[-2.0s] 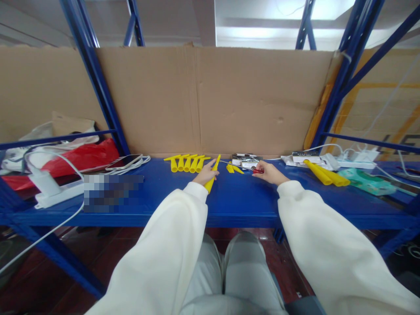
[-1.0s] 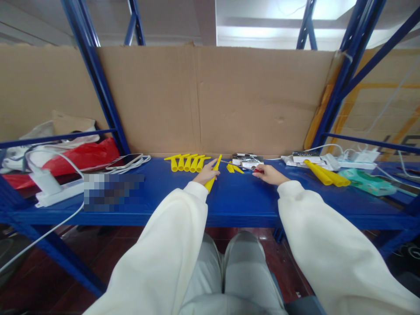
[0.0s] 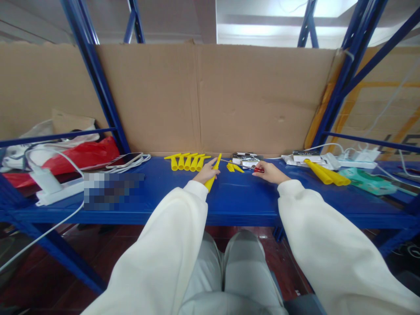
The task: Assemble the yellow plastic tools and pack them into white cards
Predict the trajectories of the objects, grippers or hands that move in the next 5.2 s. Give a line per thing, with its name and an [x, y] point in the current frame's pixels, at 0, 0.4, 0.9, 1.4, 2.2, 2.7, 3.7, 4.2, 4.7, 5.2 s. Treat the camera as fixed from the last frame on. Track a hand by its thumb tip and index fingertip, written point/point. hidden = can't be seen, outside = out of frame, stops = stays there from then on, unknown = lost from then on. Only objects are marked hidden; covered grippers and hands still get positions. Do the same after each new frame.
red-handled screwdriver: [254, 169] [254, 170] [254, 169] [255, 170] [258, 174] [264, 174] [261, 178] stops
white and black packaging card: [251, 161] [251, 161] [251, 161] [251, 161] [251, 161] [251, 161] [251, 162] [250, 162] [251, 146] [240, 154]
right hand: [253, 173]/[256, 171] [253, 172]/[258, 172] [252, 172]/[256, 175] [252, 173]/[255, 176] [260, 176]/[258, 176] [267, 177]/[261, 175] [251, 166]/[257, 160] [252, 167]/[259, 161] [252, 151]/[260, 149] [237, 158]/[243, 158]

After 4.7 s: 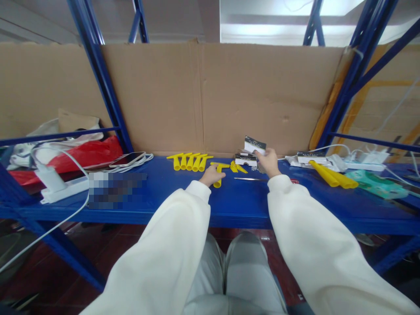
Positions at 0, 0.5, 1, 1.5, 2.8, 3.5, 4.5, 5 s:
yellow plastic scraper: [219, 174] [218, 170] [212, 160] [214, 159] [236, 177] [243, 180] [252, 173] [324, 172]
white and black packaging card: [255, 146] [243, 155] [234, 160] [230, 162] [229, 160] [232, 161] [234, 157] [318, 150]
left hand: [224, 175]/[219, 165] [221, 170]/[219, 160] [218, 157]/[210, 147] [226, 159]/[219, 149] [223, 154]/[224, 150] [228, 166]/[225, 157] [227, 161]/[224, 154] [228, 166]/[226, 159]
right hand: [255, 152]/[263, 149] [240, 159]/[247, 159] [236, 165]/[240, 163] [235, 166]/[238, 165] [233, 163]/[241, 164] [237, 161]/[245, 159] [242, 172]/[236, 166] [318, 163]/[312, 158]

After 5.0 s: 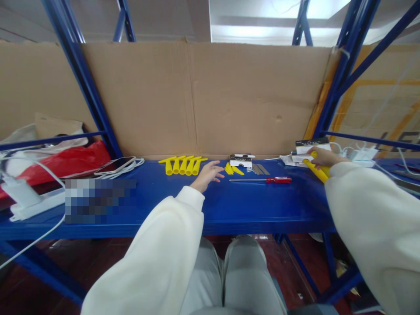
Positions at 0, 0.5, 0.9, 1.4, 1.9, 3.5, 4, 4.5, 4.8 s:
yellow plastic scraper: [317, 170] [309, 162] [317, 171] stops
white and black packaging card: [311, 149] [304, 155] [308, 156] stops
yellow plastic scraper: [197, 165] [197, 165] [197, 165] [197, 165] [200, 164] [210, 166] [216, 159] [215, 170] [215, 170]
gray metal scraper blade: [256, 169] [256, 169] [256, 169] [256, 169] [256, 169] [256, 169] [260, 167] [237, 151] [234, 160]
left hand: [222, 168]/[220, 161] [224, 171]/[225, 164] [218, 173]/[224, 174] [199, 172]/[199, 166] [202, 171]/[200, 164] [206, 175]/[207, 164] [213, 165]/[211, 162] [216, 172]/[213, 171] [219, 171]/[214, 171]
right hand: [311, 161]/[305, 156] [310, 160]/[306, 161] [290, 144]/[288, 138] [268, 161]/[264, 158] [266, 162]/[262, 159] [262, 173]/[268, 169] [261, 169]/[267, 170] [241, 155]/[242, 159] [234, 161]/[238, 164]

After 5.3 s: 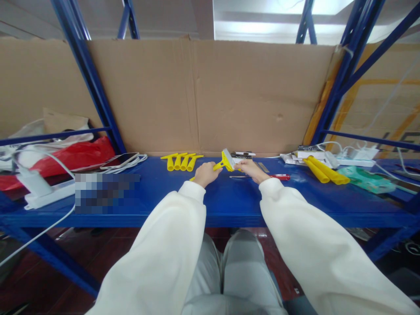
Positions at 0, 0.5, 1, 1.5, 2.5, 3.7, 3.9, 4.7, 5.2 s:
gray metal scraper blade: [229, 158] [232, 160] [233, 163] [232, 165] [236, 168] [230, 168] stops
small yellow clamp plate: hidden hidden hidden hidden hidden [238, 167] [239, 166] [247, 165] [238, 159]
left hand: [220, 168]/[215, 168] [223, 170]/[219, 169] [223, 172]/[220, 170] [223, 174]/[232, 169] [226, 174]/[235, 168] [221, 174]/[229, 167] [221, 175]/[229, 166] [222, 175]/[229, 165] [222, 175]/[227, 162]
right hand: [234, 167]/[236, 169] [233, 169]/[237, 168] [228, 168]/[236, 171] [226, 170]/[237, 173] [234, 161]/[239, 164] [242, 170]/[241, 172] [244, 169]/[243, 171] [243, 159]/[245, 159] [237, 161]/[237, 159]

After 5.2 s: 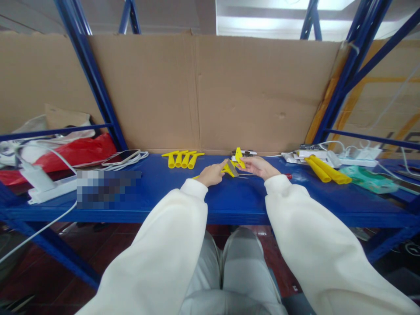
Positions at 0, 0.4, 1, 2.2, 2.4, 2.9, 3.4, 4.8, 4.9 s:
small yellow clamp plate: [240, 157] [232, 163] [231, 165] [232, 168] [233, 169] [234, 171] stops
left hand: [222, 173]/[228, 160] [223, 174]/[226, 157] [224, 174]/[226, 157] [224, 173]/[230, 165] [226, 173]/[232, 167] [230, 176]/[235, 171] [230, 177]/[235, 172] stops
right hand: [238, 160]/[238, 157] [230, 163]/[235, 166] [230, 166]/[234, 167] [253, 160]/[246, 158] [257, 165]/[251, 165] [251, 167]/[246, 166] [249, 167]/[245, 168] [236, 166]/[235, 168] unknown

